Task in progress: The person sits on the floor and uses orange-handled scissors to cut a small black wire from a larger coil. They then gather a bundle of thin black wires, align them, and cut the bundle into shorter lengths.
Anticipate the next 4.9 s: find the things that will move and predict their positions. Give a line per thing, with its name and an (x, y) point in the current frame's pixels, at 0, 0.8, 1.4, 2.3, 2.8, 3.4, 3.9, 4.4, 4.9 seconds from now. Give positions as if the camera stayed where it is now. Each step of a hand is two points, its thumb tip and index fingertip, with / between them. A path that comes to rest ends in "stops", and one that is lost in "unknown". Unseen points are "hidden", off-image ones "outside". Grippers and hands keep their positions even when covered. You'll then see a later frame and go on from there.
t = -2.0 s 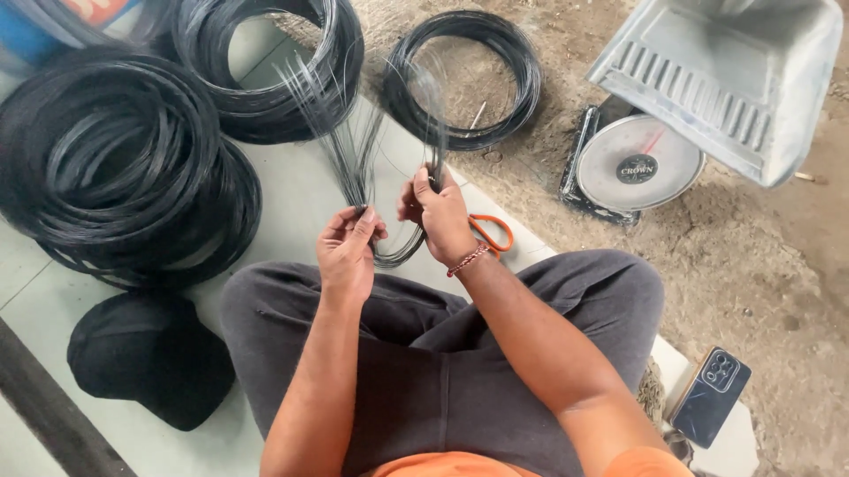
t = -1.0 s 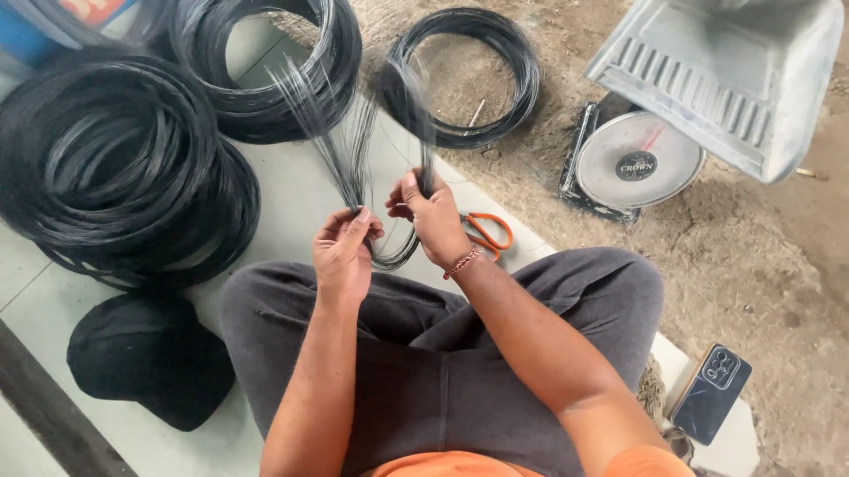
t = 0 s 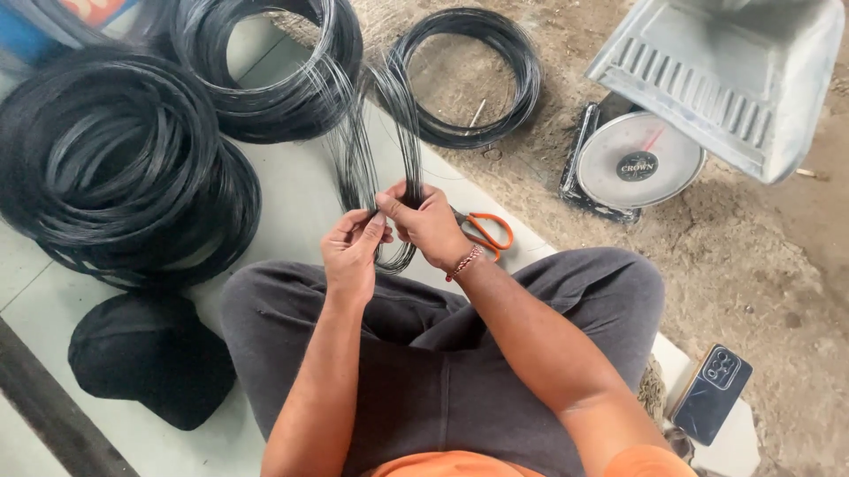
right hand: (376, 194)/(382, 202) (398, 173)/(394, 183) (402, 170)/(394, 185) (375, 198)/(379, 206) (387, 180)/(392, 188) (383, 190)/(387, 197) (374, 193)/(379, 202) stops

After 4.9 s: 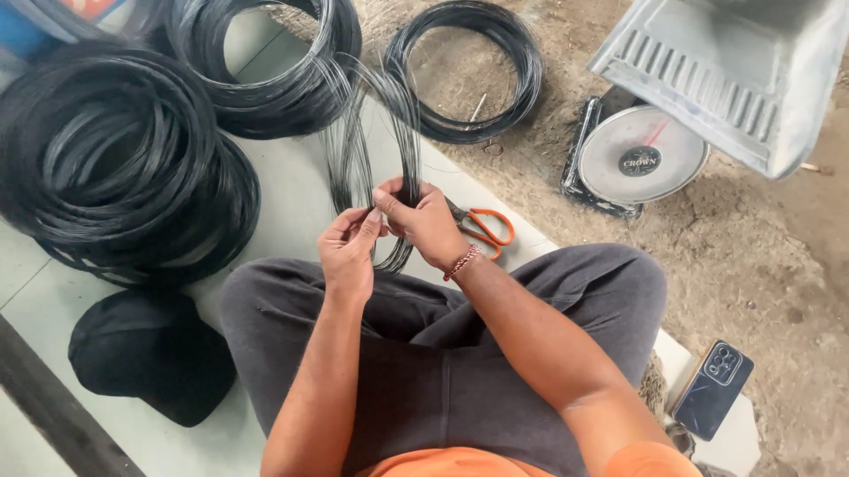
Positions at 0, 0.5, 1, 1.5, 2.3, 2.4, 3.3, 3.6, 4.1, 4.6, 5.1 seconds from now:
right hand: (374, 190)/(378, 195) (377, 191)/(381, 201) (387, 176)/(385, 182) (403, 166)/(396, 181) (375, 195)/(379, 203) (380, 190)/(384, 200) (388, 176)/(384, 179) (390, 179)/(390, 188) (388, 180)/(388, 189) (379, 187)/(380, 195) (370, 191)/(375, 198)

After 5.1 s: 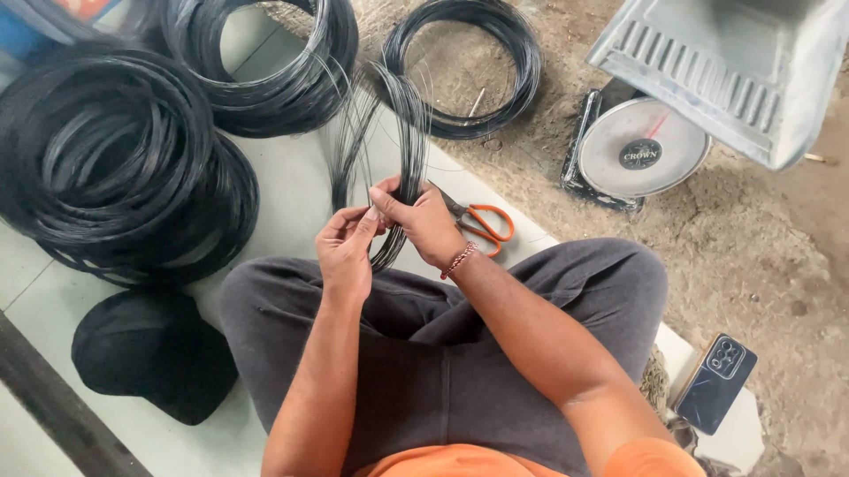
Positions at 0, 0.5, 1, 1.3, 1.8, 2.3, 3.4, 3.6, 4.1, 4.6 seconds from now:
bundle of thin black wires: (387, 253) (386, 254) (390, 258) (387, 252) (384, 251) (402, 242) (352, 253) (346, 254) (345, 250) (315, 238)
left hand: (374, 212)/(370, 207) (368, 209)/(367, 206) (372, 209)/(370, 207) (377, 211)/(373, 205) (365, 208)/(367, 205) (406, 235)/(391, 221) (315, 208)/(331, 245) (308, 209)/(325, 244) (315, 209)/(331, 243) (284, 215)/(299, 251)
right hand: (367, 188)/(373, 195) (375, 185)/(380, 195) (374, 182)/(378, 188) (381, 177)/(384, 184) (378, 181)/(381, 191) (391, 167)/(388, 184) (462, 147)/(498, 131) (454, 151)/(497, 123) (448, 152)/(462, 140) (483, 118)/(478, 116)

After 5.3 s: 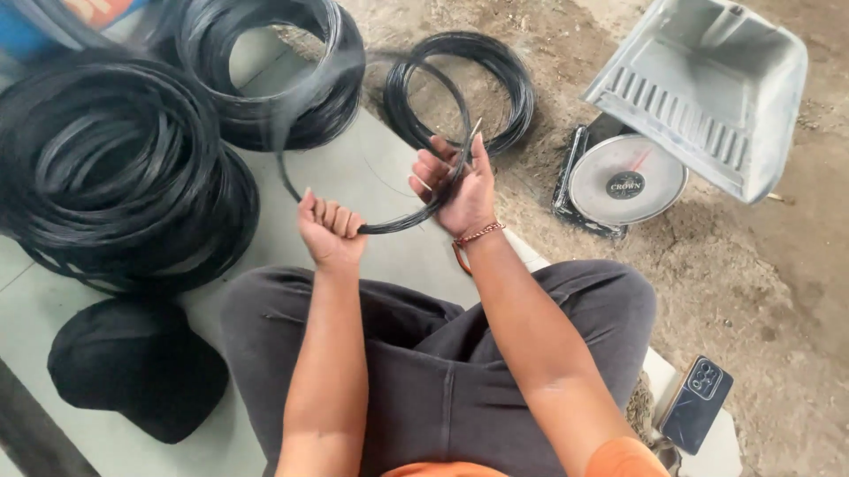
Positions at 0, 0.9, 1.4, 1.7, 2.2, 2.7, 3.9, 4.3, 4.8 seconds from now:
bundle of thin black wires: (391, 225) (360, 240) (358, 257) (358, 236) (360, 212) (356, 218) (378, 159) stops
left hand: (311, 191)/(319, 224) (336, 175)/(330, 165) (274, 152)/(297, 171) (286, 141)/(314, 164) (312, 129)/(324, 157) (324, 134)/(339, 172) (349, 94)/(351, 132) (339, 88)/(357, 93) (329, 87)/(353, 105)
right hand: (481, 135)/(434, 141) (364, 290)/(363, 252) (386, 294)/(375, 260) (413, 228)/(402, 194) (484, 122)/(492, 117) (366, 233)/(378, 193) (506, 118)/(507, 118) (389, 116)/(379, 101) (508, 76)/(555, 75)

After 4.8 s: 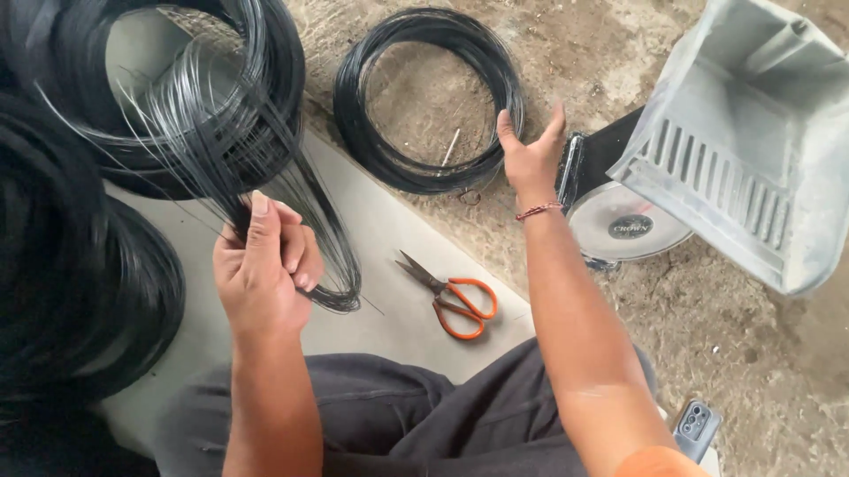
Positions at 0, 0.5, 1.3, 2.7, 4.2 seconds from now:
bundle of thin black wires: (333, 299) (332, 298) (321, 318) (330, 335) (298, 327)
left hand: (256, 199)/(296, 222) (256, 193)/(297, 216) (276, 199)/(293, 228) (258, 230)/(291, 274) (228, 227)/(250, 292)
right hand: (503, 107)/(561, 100) (500, 151)/(546, 145) (348, 306)/(355, 263) (492, 145)/(481, 148) (357, 145)/(345, 117)

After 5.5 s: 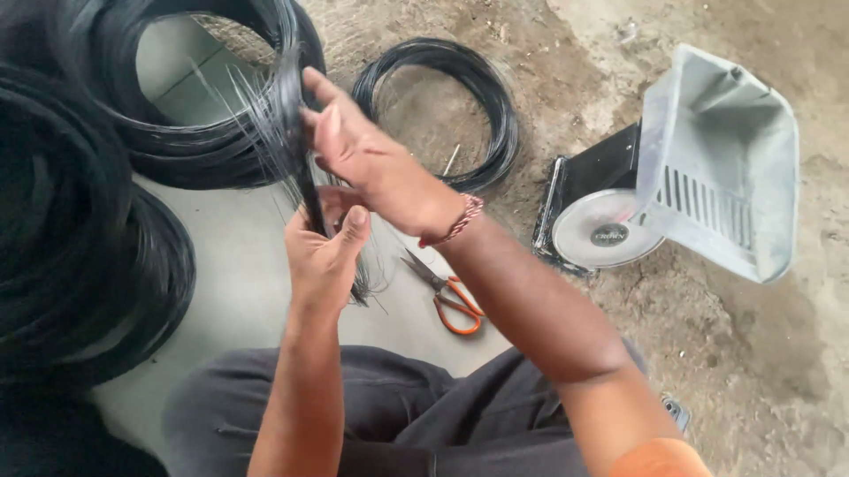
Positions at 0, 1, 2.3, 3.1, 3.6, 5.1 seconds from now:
bundle of thin black wires: (352, 289) (374, 279) (359, 296) (367, 278) (366, 279) (376, 282)
left hand: (363, 210)/(361, 201) (363, 194)/(365, 237) (340, 202)/(353, 204) (343, 192)/(352, 191) (359, 193)/(365, 178) (404, 209)/(405, 211)
right hand: (314, 135)/(303, 72) (317, 146)/(306, 49) (368, 294)/(374, 283) (386, 262)/(411, 258) (410, 227)/(435, 209) (408, 228)/(413, 226)

